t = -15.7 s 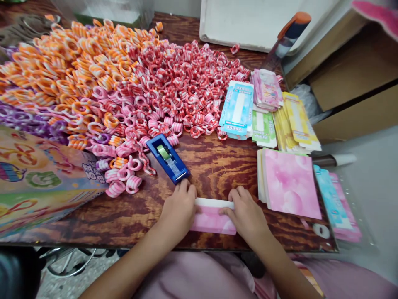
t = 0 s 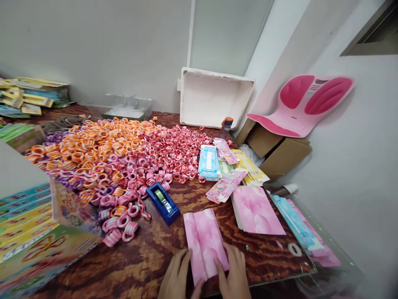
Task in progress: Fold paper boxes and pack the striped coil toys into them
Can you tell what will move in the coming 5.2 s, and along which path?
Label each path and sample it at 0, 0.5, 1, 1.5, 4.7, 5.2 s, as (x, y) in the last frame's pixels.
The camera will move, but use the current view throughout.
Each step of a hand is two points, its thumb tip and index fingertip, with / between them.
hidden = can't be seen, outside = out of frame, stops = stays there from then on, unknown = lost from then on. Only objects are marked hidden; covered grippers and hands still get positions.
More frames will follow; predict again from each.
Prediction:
pink creased paper sheet: (205, 243) (206, 245) (209, 228) (209, 228) hidden (196, 217)
pink creased paper sheet: hidden hidden (191, 246) (190, 256) hidden hidden
pink printed window box: hidden hidden hidden hidden (244, 183) (221, 250)
left hand: (196, 277)/(193, 252) (201, 278)/(190, 247) (194, 249)/(192, 244) unknown
right hand: (217, 258)/(219, 244) (224, 257)/(225, 250) unknown

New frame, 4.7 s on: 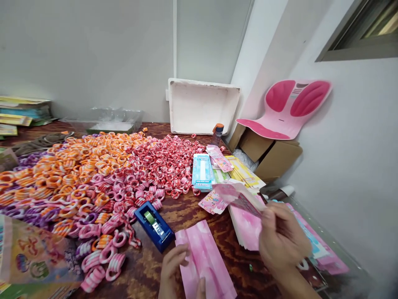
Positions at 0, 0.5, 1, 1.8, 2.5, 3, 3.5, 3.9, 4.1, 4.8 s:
pink printed window box: (239, 199) (219, 287) (190, 281) outside (200, 285) (191, 268) (193, 269) (195, 270) (195, 251) (208, 247)
right hand: (266, 208)/(260, 212) (225, 222)/(220, 231) outside/(194, 249) outside outside/(199, 292) (204, 298)/(205, 296) (199, 282)/outside (191, 285)/outside (199, 251)/(227, 277) (225, 252)/(227, 268)

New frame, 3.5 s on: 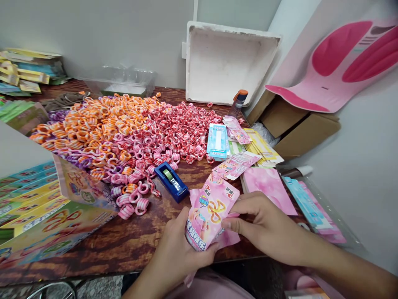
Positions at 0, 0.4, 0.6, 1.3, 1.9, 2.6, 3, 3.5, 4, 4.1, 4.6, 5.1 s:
pink printed window box: (210, 214) (214, 214) (213, 201) (222, 202) (223, 212) (234, 207) (227, 215) (204, 238) (201, 255) (204, 257) (217, 263) (219, 269)
left hand: (213, 243)/(206, 218) (219, 247)/(217, 220) (212, 231)/(201, 205) (179, 214)/(185, 216) (190, 223)/(191, 241) (208, 227)/(197, 213) (216, 233)/(215, 216) (190, 230)/(196, 234) (191, 234)/(195, 239) (193, 235)/(197, 260) (207, 225)/(212, 236) (206, 245)/(206, 214)
right hand: (218, 222)/(238, 242) (215, 221)/(237, 243) (223, 198)/(246, 222) (240, 207)/(239, 219) (253, 222)/(251, 243) (251, 214)/(253, 237) (260, 226)/(279, 207) (212, 240)/(220, 208) (209, 262)/(215, 232) (211, 261)/(209, 238) (244, 235)/(220, 243) (221, 235)/(211, 226)

